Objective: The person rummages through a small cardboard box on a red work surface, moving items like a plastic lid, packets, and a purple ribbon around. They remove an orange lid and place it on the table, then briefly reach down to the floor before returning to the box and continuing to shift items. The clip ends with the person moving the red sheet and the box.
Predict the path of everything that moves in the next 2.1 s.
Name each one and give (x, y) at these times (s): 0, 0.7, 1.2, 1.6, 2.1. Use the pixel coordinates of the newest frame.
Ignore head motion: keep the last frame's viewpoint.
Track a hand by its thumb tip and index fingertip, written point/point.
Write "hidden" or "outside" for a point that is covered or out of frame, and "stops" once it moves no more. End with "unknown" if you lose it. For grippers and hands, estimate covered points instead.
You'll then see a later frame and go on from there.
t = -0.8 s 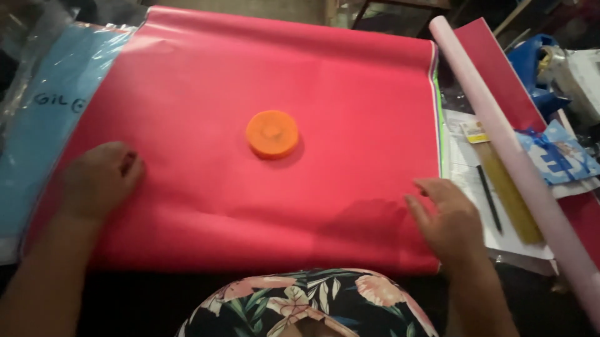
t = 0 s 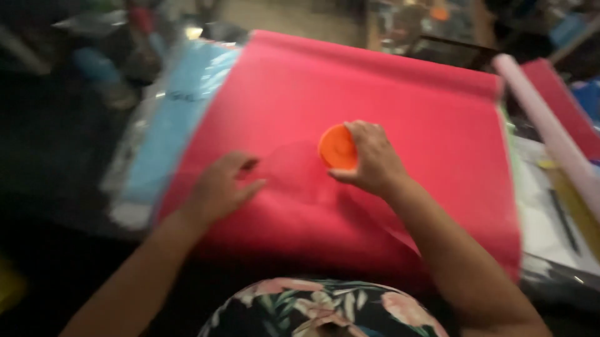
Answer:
round orange plastic lid: (341, 148) (111, 125) (106, 133) stops
stack of large paper sheets with red top sheet: (352, 150) (352, 150) (352, 150) (358, 159) (353, 163)
left hand: (260, 180)/(255, 159) (95, 131)/(88, 117) (108, 169)/(108, 168) (182, 267)/(180, 256) (194, 270)/(192, 260)
right hand: (329, 175)/(342, 128) (384, 221)/(401, 184) (426, 257)/(448, 224) (424, 252)/(444, 220) (414, 245)/(427, 222)

